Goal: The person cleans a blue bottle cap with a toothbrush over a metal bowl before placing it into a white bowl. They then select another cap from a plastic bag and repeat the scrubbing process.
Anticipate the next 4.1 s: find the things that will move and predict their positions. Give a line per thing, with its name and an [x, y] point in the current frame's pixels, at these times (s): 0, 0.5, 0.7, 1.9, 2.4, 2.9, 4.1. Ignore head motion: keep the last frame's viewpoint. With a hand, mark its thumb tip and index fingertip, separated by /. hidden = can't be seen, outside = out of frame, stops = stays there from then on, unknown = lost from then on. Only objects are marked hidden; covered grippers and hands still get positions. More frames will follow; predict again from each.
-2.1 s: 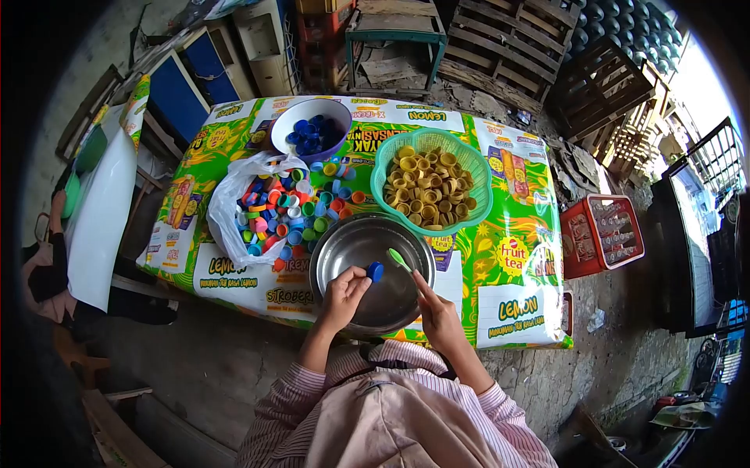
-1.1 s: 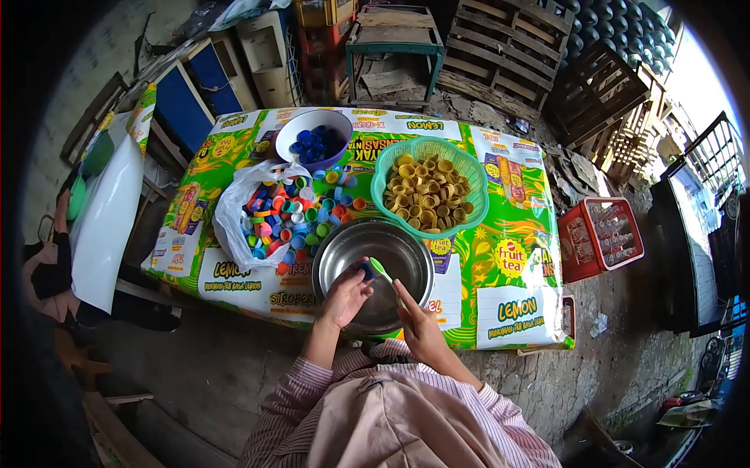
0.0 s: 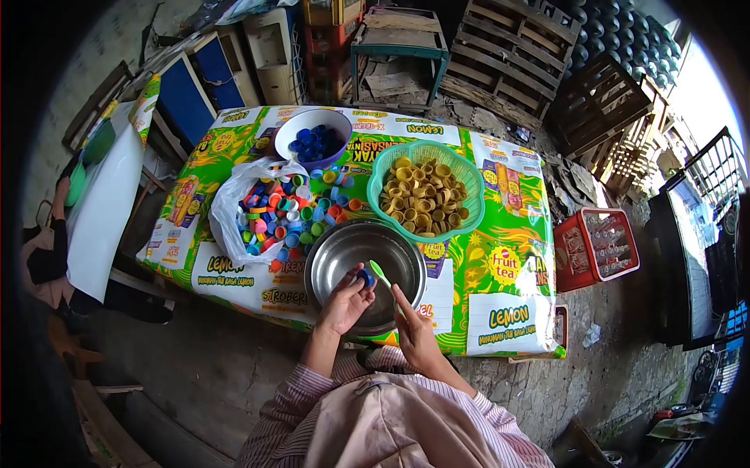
green and white toothbrush: [387, 282] [392, 280] [393, 281] [398, 278] [396, 279] [403, 267] [402, 275]
blue bottle cap: [366, 278] [368, 277] [368, 282] [373, 270] [371, 276] [380, 271] [372, 260]
left hand: [359, 280]/[362, 263] [360, 281]/[361, 268] [361, 284]/[363, 269] [365, 274]/[368, 265] [362, 281]/[366, 267] [372, 271]/[375, 255] [363, 263]/[368, 255]
right hand: [398, 316]/[397, 283] [400, 319]/[398, 286] [402, 317]/[400, 284] [408, 316]/[405, 281] [410, 314]/[405, 280] [414, 303]/[411, 269] [401, 317]/[406, 282]

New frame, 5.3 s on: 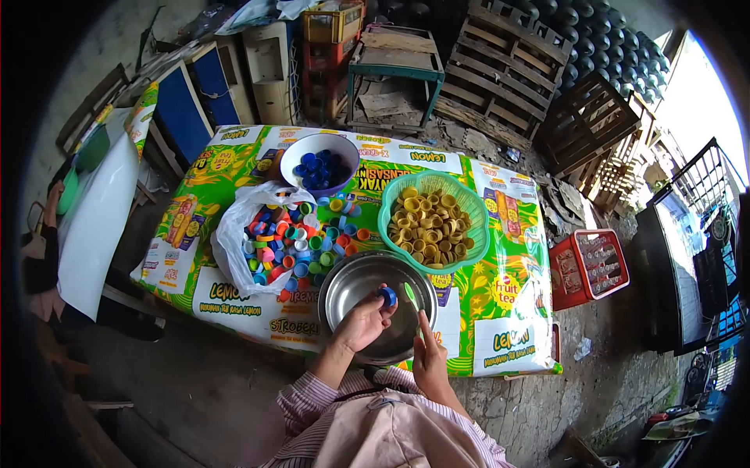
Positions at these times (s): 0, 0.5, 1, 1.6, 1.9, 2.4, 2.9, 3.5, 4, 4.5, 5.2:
green and white toothbrush: [416, 308] [410, 308] [428, 292] [418, 311] [409, 314] [395, 316] [385, 308] [396, 305] [420, 312] [425, 318] [405, 312]
blue bottle cap: [388, 297] [380, 302] [363, 279] [383, 316] [369, 279] hidden hidden hidden hidden hidden hidden
blue bottle cap: hidden hidden hidden hidden hidden hidden hidden [287, 219] [373, 298] [373, 294] [378, 307]
left hand: [379, 299]/[384, 287] [374, 307]/[376, 291] [362, 283]/[362, 265] [384, 322]/[385, 309] [371, 280]/[372, 271] [297, 167]/[296, 152] [294, 217]/[296, 209] [292, 230]/[285, 207] [372, 306]/[380, 287] [376, 304]/[380, 281] [370, 308]/[380, 306]
right hand: [416, 344]/[424, 313] [417, 340]/[417, 311] [438, 328]/[438, 296] [430, 339]/[426, 312] [411, 345]/[416, 316] [397, 346]/[403, 315] [389, 341]/[394, 308] [399, 339]/[403, 305] [422, 347]/[428, 314] [427, 350]/[433, 318] [419, 341]/[414, 314]

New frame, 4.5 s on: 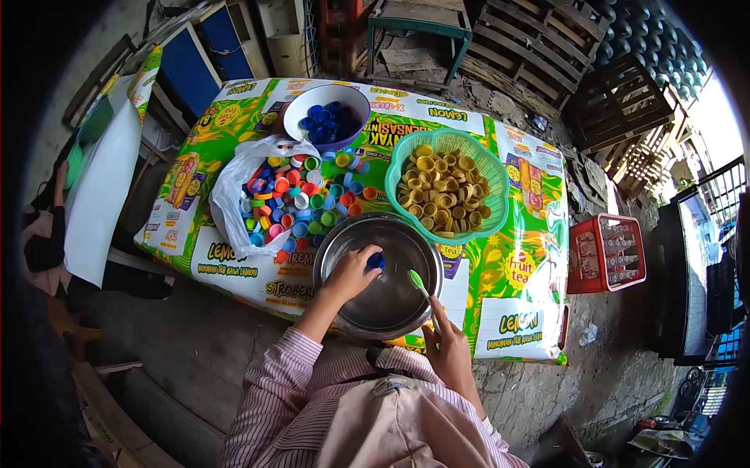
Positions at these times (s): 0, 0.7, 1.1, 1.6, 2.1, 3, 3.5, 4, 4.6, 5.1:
green and white toothbrush: [427, 295] [406, 286] [407, 282] [410, 275] [406, 282] [401, 287] [402, 287] [410, 289] [399, 293] [410, 284]
blue bottle cap: [375, 261] [378, 276] stops
left hand: [377, 271]/[383, 246] [368, 277]/[380, 275] [371, 275]/[383, 274] [371, 275]/[381, 267] [371, 276]/[378, 268] [370, 280]/[375, 264] [373, 280]/[378, 264] [372, 281]/[375, 265] stops
right hand: [426, 330]/[436, 296] [418, 319]/[415, 290] [418, 317]/[415, 287] [418, 312]/[417, 280] [412, 320]/[417, 285] [407, 325]/[412, 293] [407, 326]/[411, 293] [411, 327]/[417, 294] stops

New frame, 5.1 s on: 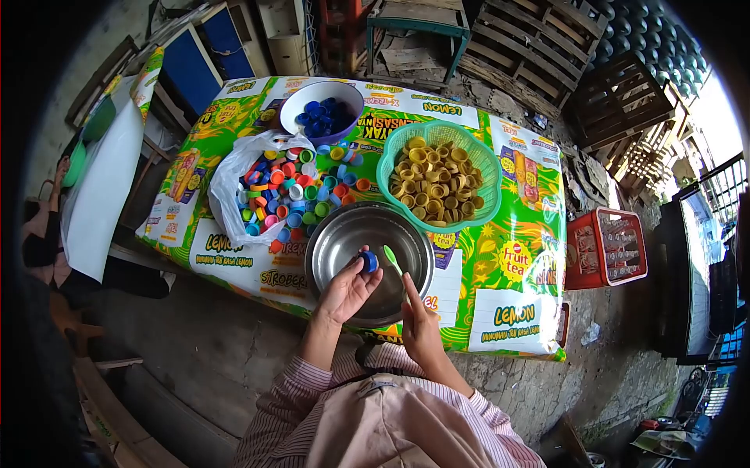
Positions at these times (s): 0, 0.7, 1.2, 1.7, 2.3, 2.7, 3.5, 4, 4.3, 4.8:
green and white toothbrush: [398, 270] [403, 271] [397, 275] [393, 279] [401, 268] [406, 268] [381, 260] [365, 264] [396, 276] [390, 271]
blue bottle cap: [368, 262] [370, 261] [370, 261] [368, 259] [368, 257] [372, 259] [346, 243] [343, 247] [363, 259] [334, 135]
left hand: [357, 260]/[363, 246] [356, 260]/[363, 251] [357, 261]/[368, 251] [360, 265]/[373, 261] [356, 261]/[370, 258] [373, 266]/[372, 250] [350, 257]/[347, 232] [345, 259]/[326, 191] [360, 272]/[373, 244] [339, 141]/[341, 130]
right hand: [403, 311]/[407, 277] [403, 312]/[411, 277] [400, 312]/[408, 279] [401, 314]/[407, 280] [403, 308]/[408, 275] [415, 304]/[417, 271] [387, 301]/[389, 264] [376, 300]/[373, 268] [393, 309]/[400, 281] [387, 305]/[395, 275]

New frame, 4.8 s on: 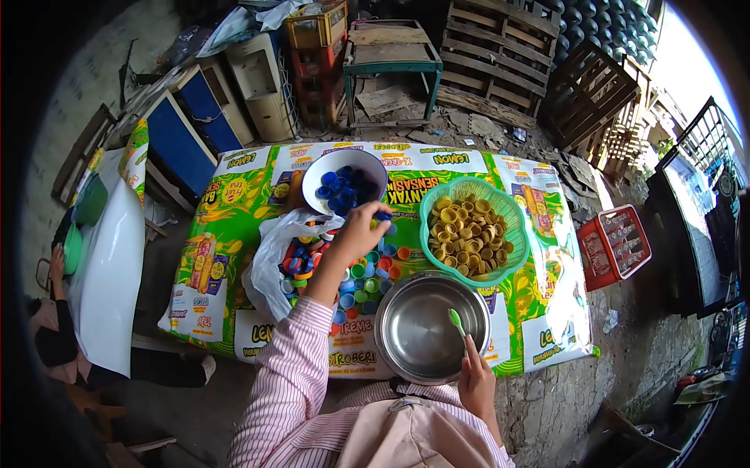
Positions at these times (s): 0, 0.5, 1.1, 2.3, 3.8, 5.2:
green and white toothbrush: [463, 333] [453, 336] [452, 342] [501, 337] [482, 341] [472, 341]
blue bottle cap: hidden hidden hidden [433, 322] [439, 333] [449, 336]
left hand: [389, 222]/[387, 210] [327, 249]/[327, 242] [317, 297]/[320, 282] [434, 331]/[436, 315] [444, 341]/[442, 327] [453, 345]/[420, 311]
right hand: [466, 361]/[470, 336] [459, 363]/[461, 338] [458, 368]/[460, 344] [511, 362]/[510, 340] [493, 367]/[491, 343] [482, 366]/[478, 346]

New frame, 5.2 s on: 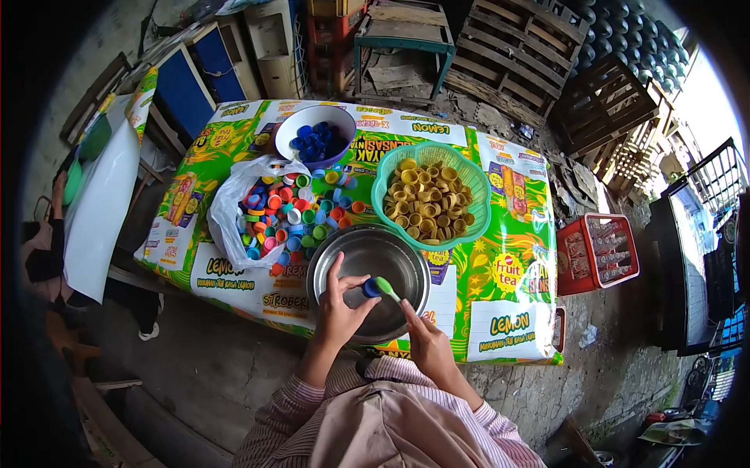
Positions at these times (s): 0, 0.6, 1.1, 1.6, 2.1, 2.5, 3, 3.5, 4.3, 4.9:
green and white toothbrush: [397, 300] [405, 292] [405, 292] [404, 293] [383, 303] [394, 288] [398, 285] [380, 305] [390, 305] [374, 325]
blue bottle cap: [371, 288] [371, 287] [378, 285] [375, 287] [368, 277] [361, 281] [361, 280] [360, 281] [359, 291] [357, 297]
left hand: [376, 299]/[342, 253] [377, 298]/[347, 256] [372, 291]/[376, 284] [361, 289]/[368, 286] [355, 282]/[370, 271] [346, 280]/[365, 275] [343, 279]/[363, 272] [342, 276]/[367, 274] [345, 276]/[370, 291] [342, 277]/[365, 302]
right hand: [406, 331]/[400, 305] [415, 323]/[413, 295] [411, 326]/[414, 296] [411, 327]/[414, 296] [402, 332]/[400, 301] [404, 324]/[399, 294] [412, 316]/[411, 285] [405, 326]/[398, 299] [407, 333]/[397, 307] [401, 346]/[383, 328]

